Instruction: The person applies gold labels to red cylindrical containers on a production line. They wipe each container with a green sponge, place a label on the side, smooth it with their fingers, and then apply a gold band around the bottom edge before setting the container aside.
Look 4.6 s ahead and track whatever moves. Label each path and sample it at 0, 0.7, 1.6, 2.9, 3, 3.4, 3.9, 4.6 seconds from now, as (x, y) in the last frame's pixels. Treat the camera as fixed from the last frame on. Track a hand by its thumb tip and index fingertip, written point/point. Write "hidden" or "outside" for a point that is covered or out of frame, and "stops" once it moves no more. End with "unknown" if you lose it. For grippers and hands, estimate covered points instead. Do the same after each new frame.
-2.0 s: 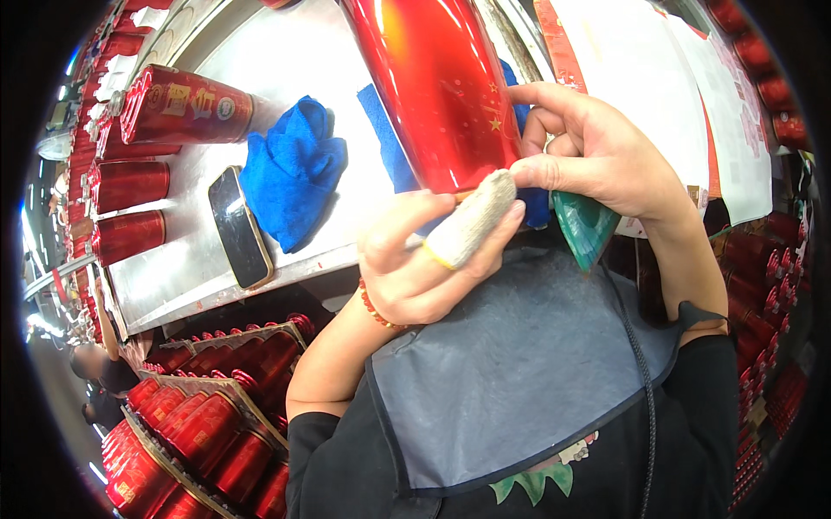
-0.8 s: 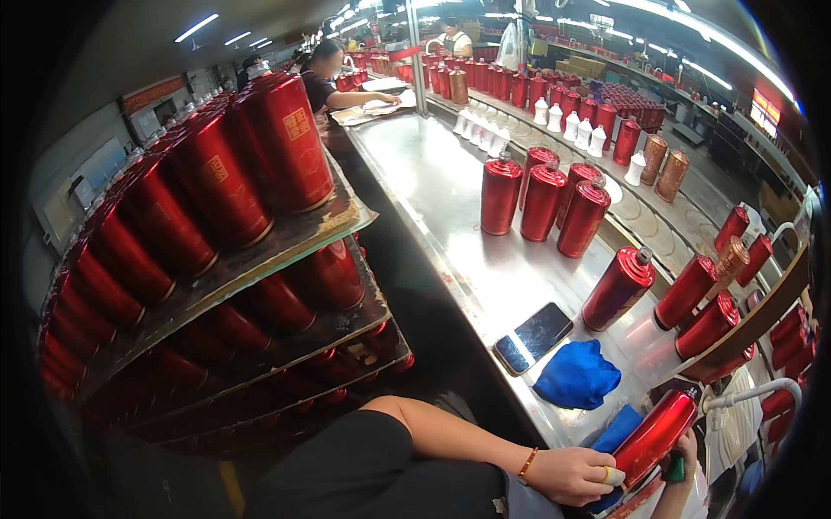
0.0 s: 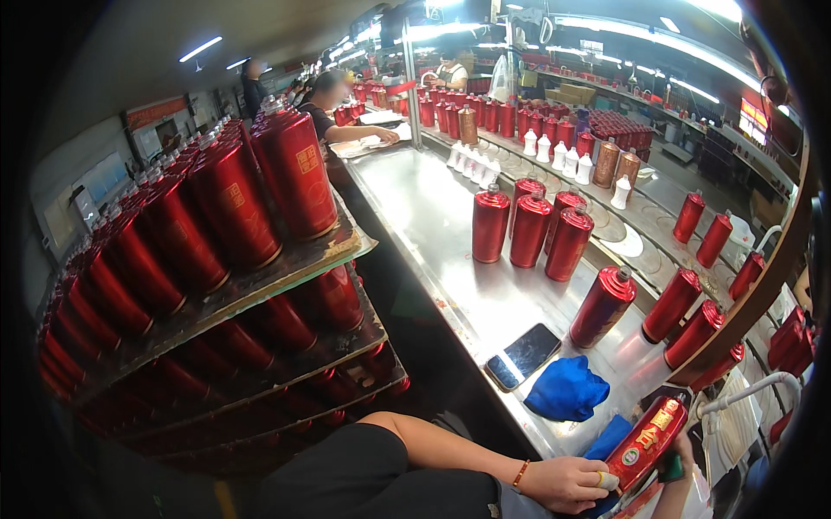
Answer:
green plastic scraper: (670, 467) (664, 472) (667, 473) (660, 478) (655, 470) (645, 446) (646, 455) (658, 506)
left hand: (603, 503)/(612, 495) (598, 501)/(608, 495) (590, 506)/(603, 495) (578, 506)/(596, 495) (575, 502)/(596, 493) (575, 488)/(590, 482) (573, 491)/(597, 484) (587, 478)/(624, 430)
right hand: (681, 430)/(666, 425) (668, 432)/(662, 434) (673, 432)/(666, 429) (663, 438)/(656, 433) (654, 430)/(648, 426) (651, 418)/(641, 404) (653, 422)/(646, 411) (672, 458)/(667, 448)

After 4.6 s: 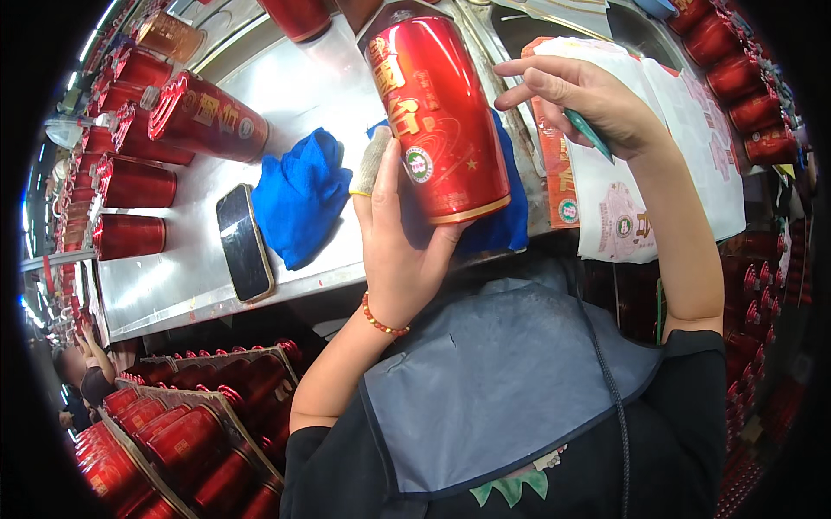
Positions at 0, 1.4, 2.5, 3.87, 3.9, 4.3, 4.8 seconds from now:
green plastic scraper: (588, 134) (518, 140) (503, 122) (518, 116) (517, 117) (510, 124) (513, 125)
left hand: (456, 214)/(395, 142) (457, 249)/(469, 232) (473, 251)/(477, 223) (435, 246)/(448, 234) (436, 246)/(452, 235) (460, 209)/(375, 127) (459, 209)/(371, 127)
right hand: (515, 77)/(496, 70) (414, 121)/(424, 70) (394, 115)/(413, 32) (436, 101)/(400, 63) (436, 102)/(397, 57) (413, 102)/(416, 29) (468, 106)/(425, 31)

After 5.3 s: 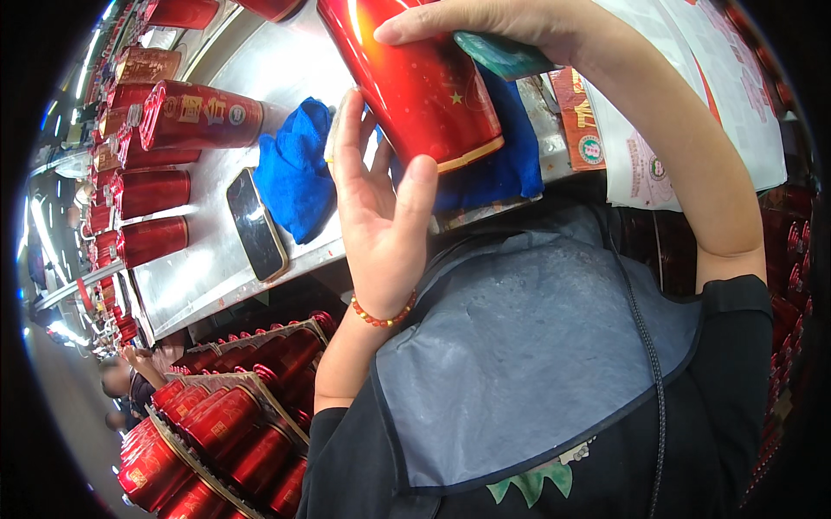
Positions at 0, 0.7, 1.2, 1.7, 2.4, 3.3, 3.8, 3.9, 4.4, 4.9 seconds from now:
red bottle with gold lettering: (413, 70) (415, 72) (410, 70) (410, 71) (418, 52) (409, 70) (422, 54) (397, 71) (415, 55) (415, 55)
green plastic scraper: (504, 53) (502, 54) (505, 54) (503, 55) (499, 76) (494, 77) (455, 92) (427, 102) (736, 93) (768, 131)
left hand: (440, 159)/(348, 93) (458, 161)/(360, 96) (445, 208)/(460, 187) (465, 208)/(469, 183) (431, 199)/(426, 167) (413, 197)/(398, 161) (440, 201)/(449, 182) (398, 218)/(400, 198) (363, 174)/(342, 141) (297, 177)/(282, 141)
right hand: (398, 45)/outside (419, 35)/outside (373, 51)/outside (375, 82)/outside (379, 47)/(409, 10) (369, 60)/outside (365, 65)/(403, 33) (348, 83)/(382, 56) (713, 32)/(703, 38) (751, 101)/(757, 102)

